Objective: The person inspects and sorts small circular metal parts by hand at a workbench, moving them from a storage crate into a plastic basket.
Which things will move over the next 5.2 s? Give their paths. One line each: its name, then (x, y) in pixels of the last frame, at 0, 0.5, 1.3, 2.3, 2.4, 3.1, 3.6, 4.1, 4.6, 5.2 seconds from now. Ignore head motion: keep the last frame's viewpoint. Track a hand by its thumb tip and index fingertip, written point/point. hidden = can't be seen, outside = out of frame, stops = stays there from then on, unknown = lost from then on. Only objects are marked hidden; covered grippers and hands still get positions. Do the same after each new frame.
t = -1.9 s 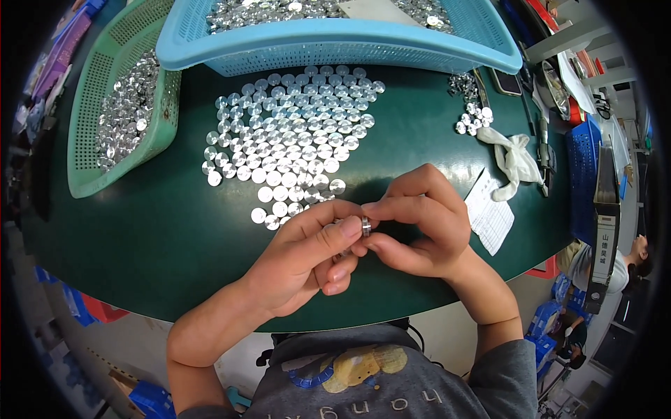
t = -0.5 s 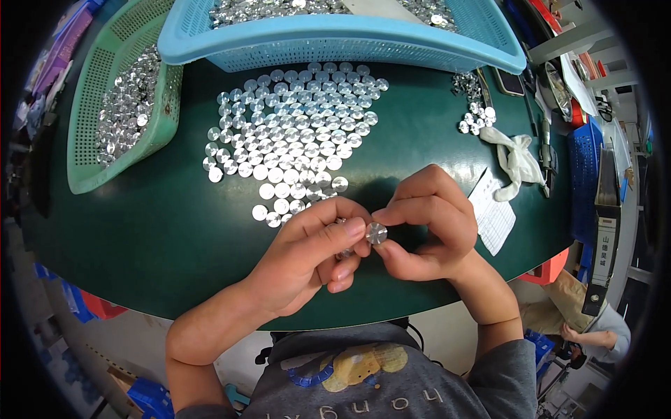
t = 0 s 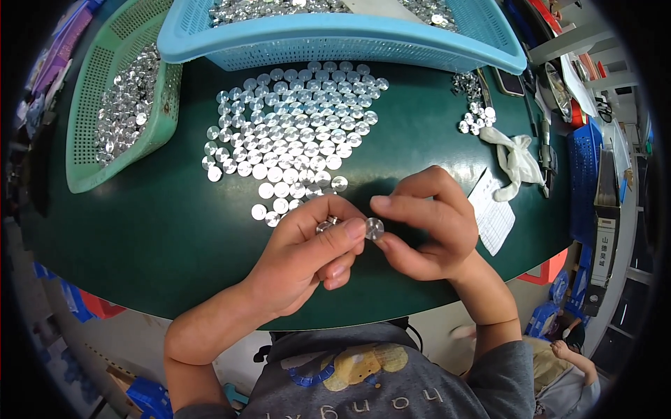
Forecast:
small round silver metal part: (373, 228) (361, 210) hidden hidden hidden hidden hidden hidden hidden hidden
handful of small silver metal parts: (327, 225) (314, 215) hidden hidden hidden hidden hidden hidden hidden hidden
small round silver metal part: hidden hidden hidden hidden hidden hidden hidden (338, 214) (359, 224) (365, 228)
left hand: (352, 220)/(359, 227) (346, 206)/(346, 213) (130, 102)/(117, 79) (344, 205)/(363, 216) (344, 206)/(363, 216) (343, 210)/(351, 222) (359, 220)/(355, 223) (286, 173)/(290, 168) (345, 214)/(361, 225) (354, 213)/(354, 228)
right hand: (379, 233)/(379, 209) (405, 200)/(435, 208) (388, 182)/(385, 161) (364, 224)/(375, 201) (364, 225)/(375, 202) (365, 234)/(378, 212) (365, 233)/(371, 206) (352, 223)/(354, 207) (362, 229)/(374, 210) (361, 233)/(376, 213)

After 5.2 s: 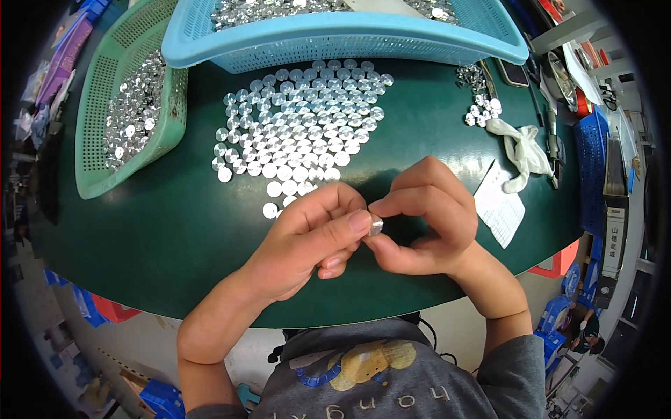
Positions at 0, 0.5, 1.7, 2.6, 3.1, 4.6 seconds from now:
left hand: (362, 210)/(363, 224) (352, 204)/(362, 225) (357, 210)/(357, 198) (354, 208)/(361, 220) (350, 204)/(361, 217) (359, 207)/(368, 223)

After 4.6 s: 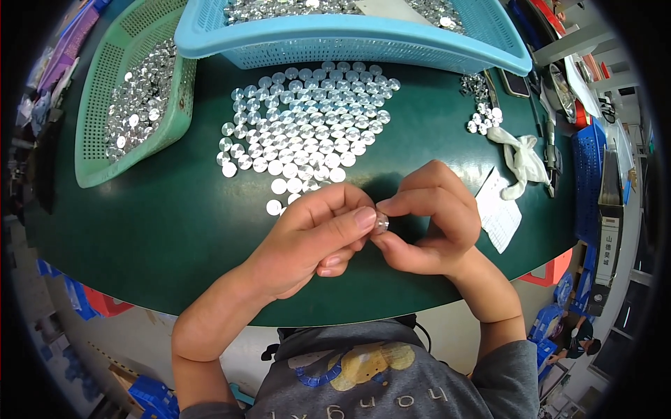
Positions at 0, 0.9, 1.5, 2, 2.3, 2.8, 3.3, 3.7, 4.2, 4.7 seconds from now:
small round silver metal part: hidden (342, 192) (365, 211) (374, 215) (376, 221) (376, 219) hidden hidden hidden hidden
small round silver metal part: hidden hidden hidden hidden hidden hidden (337, 201) (356, 206) (375, 213) (375, 217)
left hand: (366, 207)/(373, 224) (281, 154)/(287, 153) (334, 182)/(349, 184) (359, 202)/(371, 218) (360, 201)/(365, 218) (364, 205)/(366, 219) (281, 156)/(289, 153) (316, 172)/(328, 168) (357, 204)/(376, 214) (361, 207)/(373, 220)
right hand: (376, 230)/(387, 205) (357, 214)/(354, 196) (366, 222)/(378, 198) (373, 224)/(386, 202) (372, 229)/(389, 208) (372, 228)/(385, 206) (356, 215)/(347, 198) (360, 216)/(363, 198) (374, 226)/(385, 194) (369, 230)/(386, 202)

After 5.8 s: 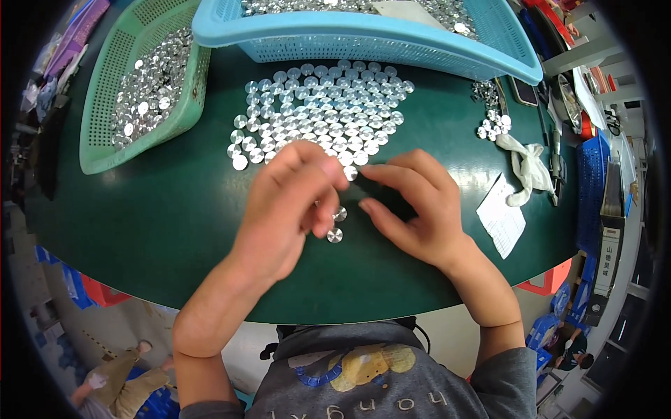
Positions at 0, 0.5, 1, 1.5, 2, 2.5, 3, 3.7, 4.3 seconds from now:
small round silver metal part: hidden (355, 191) (379, 210) (378, 204) (381, 209) (382, 210) (365, 201) hidden hidden
left hand: (328, 161)/(330, 168) (306, 150)/(322, 141) (360, 200)/(377, 210) (363, 204)/(380, 196) (367, 210)/(381, 197) (366, 212)/(381, 207) (371, 215)/(381, 211) (103, 62)/(129, 56) (207, 158)/(198, 158)
right hand: (369, 209)/(375, 174) (365, 202)/(367, 186) (377, 223)/(395, 199) (394, 219)/(411, 212) (386, 215)/(406, 206) (387, 219)/(403, 202) (390, 218)/(394, 202) (404, 175)/(406, 171) (389, 144)/(390, 136)

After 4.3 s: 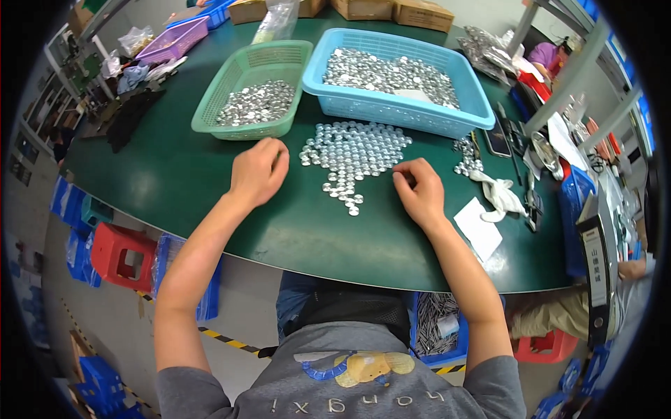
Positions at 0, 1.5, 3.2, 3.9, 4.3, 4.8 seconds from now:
batch of round silver metal parts: (353, 155) (358, 168) stops
left hand: (288, 157)/(281, 157) (343, 192)/(334, 150) (353, 155)/(360, 136) (357, 161)/(367, 139) (350, 150)/(360, 137) (350, 137)/(362, 133)
right hand: (397, 177)/(398, 174) (370, 201)/(365, 165) (381, 169)/(378, 137) (378, 172)/(373, 137) (382, 157)/(380, 135) (381, 167)/(377, 138)

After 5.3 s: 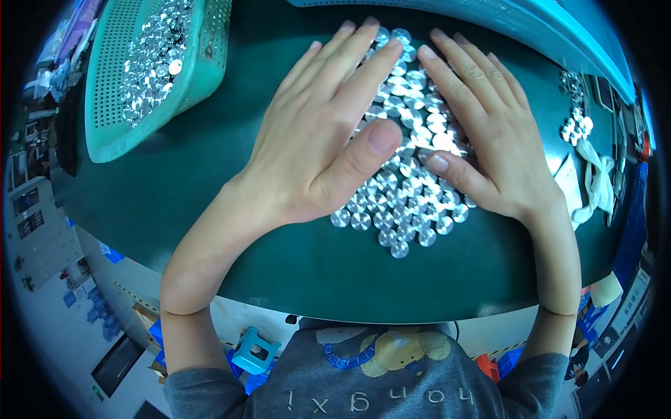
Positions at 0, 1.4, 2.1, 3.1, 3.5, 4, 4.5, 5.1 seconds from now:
batch of round silver metal parts: (405, 152) (415, 140) stops
small round silver metal part: hidden hidden hidden hidden (458, 225) (460, 250) stops
left hand: (397, 141)/(392, 48) (445, 234)/(455, 234) (450, 238)/(448, 241) (441, 220)/(433, 219) (391, 183)/(405, 175) (448, 239)/(457, 242) (451, 239)/(455, 247) (451, 242)/(452, 248)
right hand: (435, 159)/(429, 57) (448, 254)/(477, 243) (450, 251)/(480, 242) (453, 243)/(474, 227) (468, 235)/(470, 220) (465, 254)/(487, 247) (462, 257)/(486, 249) (464, 260)/(489, 250)

